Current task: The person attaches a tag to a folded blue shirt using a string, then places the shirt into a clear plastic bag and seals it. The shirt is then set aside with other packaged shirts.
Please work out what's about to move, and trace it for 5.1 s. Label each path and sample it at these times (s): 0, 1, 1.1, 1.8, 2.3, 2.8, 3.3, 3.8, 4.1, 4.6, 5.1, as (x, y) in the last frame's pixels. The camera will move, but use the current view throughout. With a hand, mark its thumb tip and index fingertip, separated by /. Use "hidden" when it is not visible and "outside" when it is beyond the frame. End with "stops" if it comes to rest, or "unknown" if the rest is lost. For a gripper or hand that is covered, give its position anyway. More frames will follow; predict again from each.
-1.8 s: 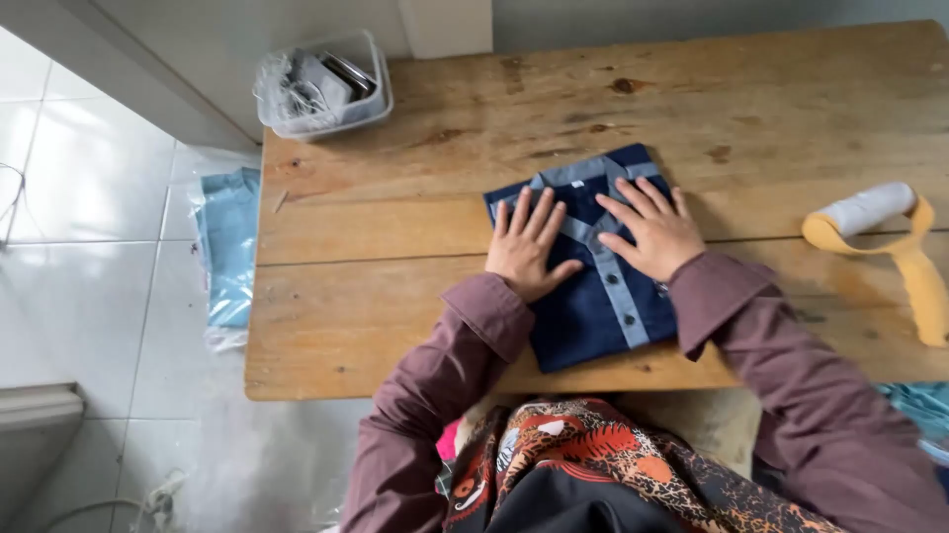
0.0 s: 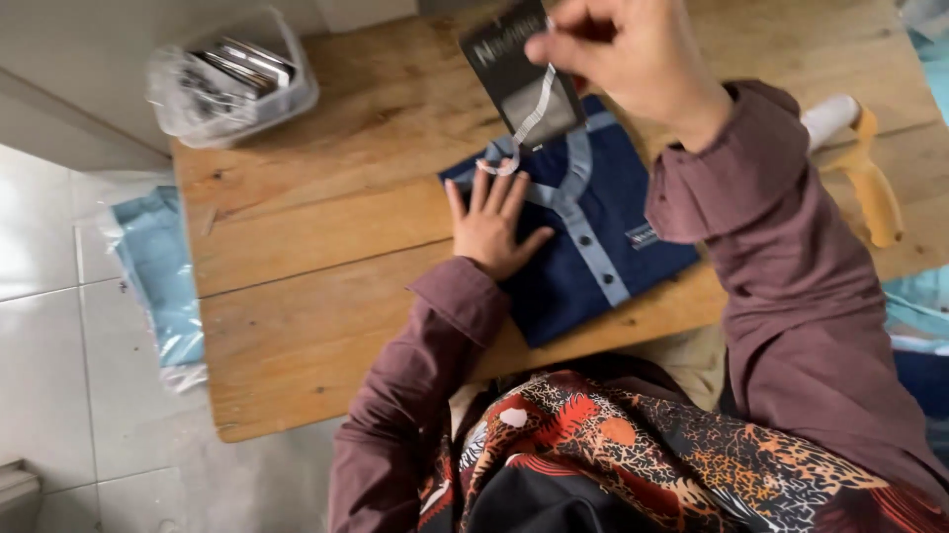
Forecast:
black and tan hang tag: (522, 77) (609, 146) (607, 143) (623, 143) (650, 142) stops
white tag string: (526, 126) (599, 231) (598, 230) (589, 232) (597, 198) (544, 175) (535, 172) (538, 175) (556, 159) stops
left hand: (551, 232)/(525, 173) (373, 180)/(313, 158) (424, 162)/(366, 133) (560, 198)/(564, 166) (605, 197)/(602, 177) (530, 166)/(529, 165) (526, 165)/(527, 167) (525, 171)/(528, 171) (525, 165)/(516, 134) (527, 148)/(522, 140) (549, 158)/(543, 139)
right hand: (555, 75)/(578, 75) (597, 187)/(594, 159) (596, 188)/(594, 159) (613, 205)/(616, 198) (604, 184)/(607, 186) (554, 164)/(550, 157) (542, 169)/(534, 156) (548, 165)/(543, 165) (563, 141)/(564, 143) stops

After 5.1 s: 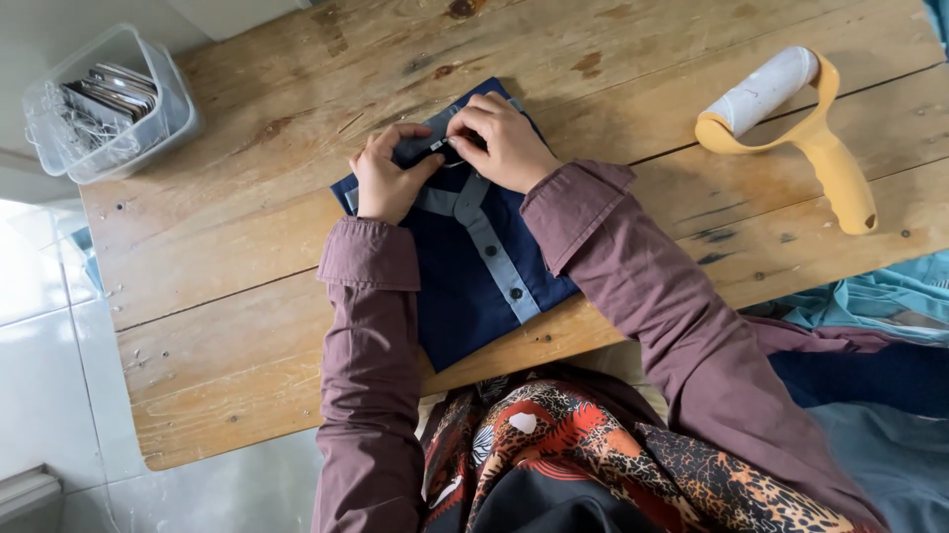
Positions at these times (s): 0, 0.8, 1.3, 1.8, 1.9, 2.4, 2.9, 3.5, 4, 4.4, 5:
white tag string: (448, 157) (448, 157) (447, 157) (450, 158) (448, 159) hidden hidden (461, 141) (456, 147) stops
right hand: (451, 137)/(454, 139) (450, 138)/(455, 139) (450, 136)/(455, 139) (446, 138)/(447, 136) (449, 144)/(443, 132) (354, 125)/(344, 110) (344, 90)/(342, 87) (466, 126)/(461, 127) (464, 127)/(461, 130) (463, 130)/(459, 130) (456, 134)/(454, 131)

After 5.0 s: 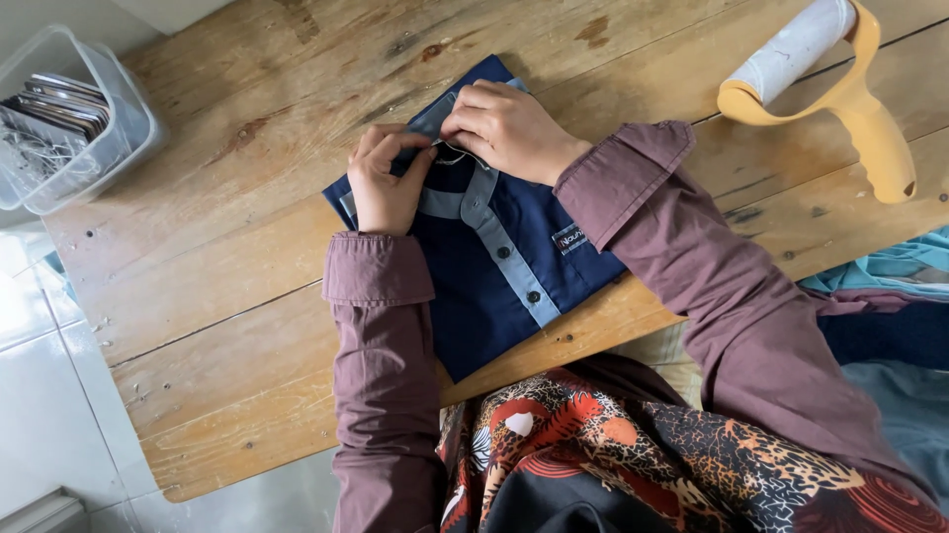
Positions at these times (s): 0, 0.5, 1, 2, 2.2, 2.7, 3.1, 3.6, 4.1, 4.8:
black and tan hang tag: (487, 136) (487, 136) (487, 136) (487, 136) (487, 136) (520, 140) (509, 116) (377, 180) (388, 168) (399, 169)
white tag string: (451, 154) (450, 146) (441, 147) (441, 146) (442, 143) (445, 148) (445, 148) (415, 152) (418, 152) (424, 152)
left hand: (434, 150)/(427, 143) (423, 148)/(422, 147) (412, 159)/(411, 158) (411, 156)/(412, 160) (413, 161)/(408, 148) (384, 166)/(391, 151) (390, 156)/(392, 154) (361, 158)/(349, 141) (418, 171)/(377, 147) (418, 154)/(418, 149)
right hand: (450, 136)/(448, 133) (465, 131)/(466, 111) (456, 143)/(464, 138) (456, 142)/(463, 139) (458, 148)/(456, 129) (524, 152)/(532, 109) (523, 125)/(529, 101) (427, 160)/(425, 147) (427, 146)/(429, 142) (432, 157)/(424, 146)

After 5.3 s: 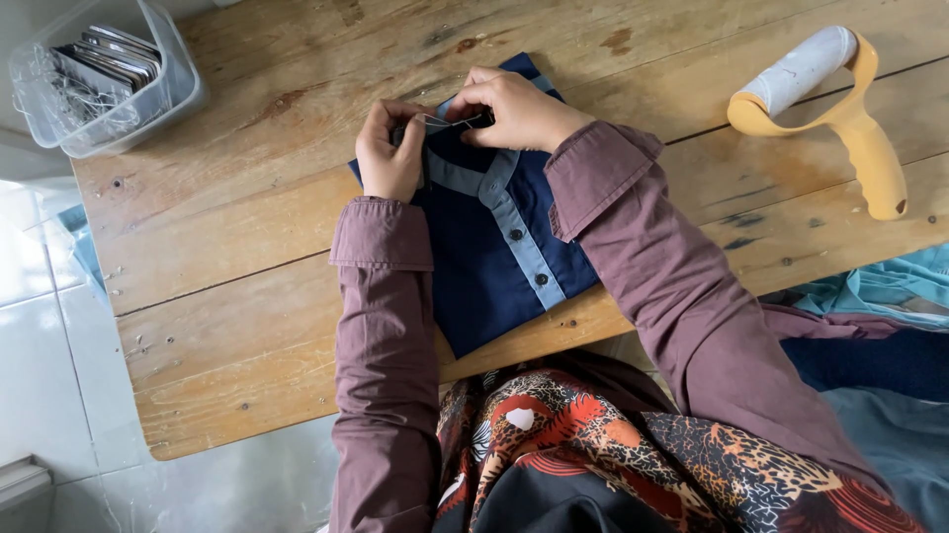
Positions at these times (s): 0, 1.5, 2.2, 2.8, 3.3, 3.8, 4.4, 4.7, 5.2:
black and tan hang tag: (406, 145) (419, 161) (408, 156) (327, 128) (412, 103) (412, 120) (412, 113) (409, 111) (399, 107)
white tag string: (442, 121) (441, 121) (410, 134) (456, 117) (439, 103) (447, 113) (448, 108) (449, 112) (431, 102)
left hand: (416, 116)/(417, 116) (401, 121)/(399, 114) (418, 157)/(396, 127) (316, 124)/(320, 111) (420, 112)/(404, 96) (418, 129)/(405, 65) (431, 112)/(421, 90) (430, 109)/(420, 90) (425, 105)/(410, 95)
right hand: (465, 139)/(447, 119) (489, 112)/(478, 110) (439, 136)/(442, 130) (441, 126)/(450, 122) (442, 126)/(449, 124) (440, 126)/(441, 120) (438, 123)/(445, 117) (438, 126)/(443, 105) (438, 117)/(435, 106)

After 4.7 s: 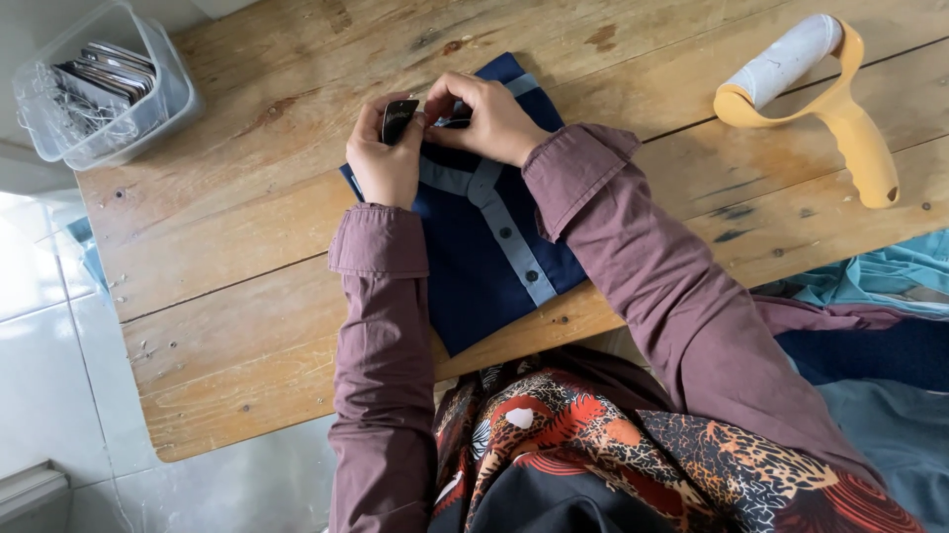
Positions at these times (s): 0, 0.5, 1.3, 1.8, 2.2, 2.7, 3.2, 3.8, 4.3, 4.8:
black and tan hang tag: (397, 121) (387, 117) (410, 140) (410, 132) (412, 126) (388, 134) (398, 116) (417, 117) (422, 113) (442, 159)
white tag string: (436, 121) (419, 112) hidden hidden hidden (418, 94) (425, 114) (429, 114) (428, 110) (427, 106)
left hand: (419, 119)/(407, 100) (414, 114)/(398, 106) (398, 107)/(406, 98) (415, 114)/(422, 95) (410, 108)/(417, 96) (388, 108)/(385, 91) (399, 114)/(397, 97) (413, 114)/(419, 103) (413, 108)/(423, 100) (420, 116)/(423, 114)
right hand: (426, 136)/(429, 114) (426, 127)/(422, 116) (430, 113)/(434, 113) (433, 107)/(438, 104) (431, 104)/(437, 100) (426, 107)/(431, 104) (430, 110)/(435, 106) stops

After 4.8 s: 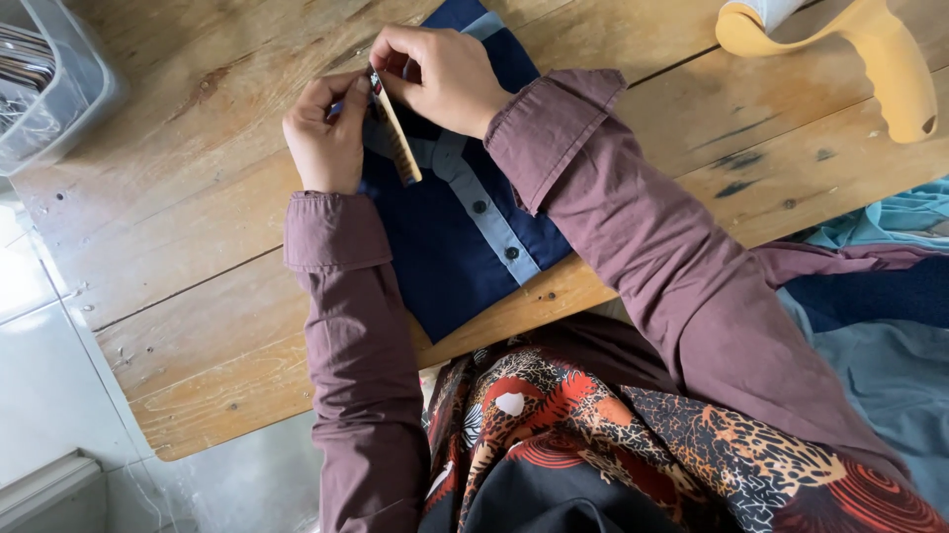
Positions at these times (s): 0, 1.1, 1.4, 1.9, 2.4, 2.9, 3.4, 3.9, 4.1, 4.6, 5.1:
black and tan hang tag: (396, 130) (423, 129) (424, 120) (431, 123) (428, 122) (427, 123) (430, 122) (422, 119) (422, 120) (394, 176) (392, 184)
left hand: (363, 81)/(367, 78) (361, 91)/(365, 98) (360, 99)/(368, 92) (385, 102)/(370, 96) (371, 95)/(376, 95) (367, 97)/(377, 110) (373, 99)/(368, 108) (366, 106)/(345, 87) (373, 109)/(341, 85) (362, 122)/(354, 111) (354, 99)/(331, 53)
right hand: (376, 77)/(380, 72) (386, 90)/(378, 75) (386, 79)/(387, 93) (389, 86)/(382, 92) (386, 84)/(377, 84) (385, 82)/(379, 88) (385, 84)/(376, 92) (383, 84)/(392, 100) (382, 86)/(393, 102) (391, 114)/(368, 109) (391, 85)/(382, 63)

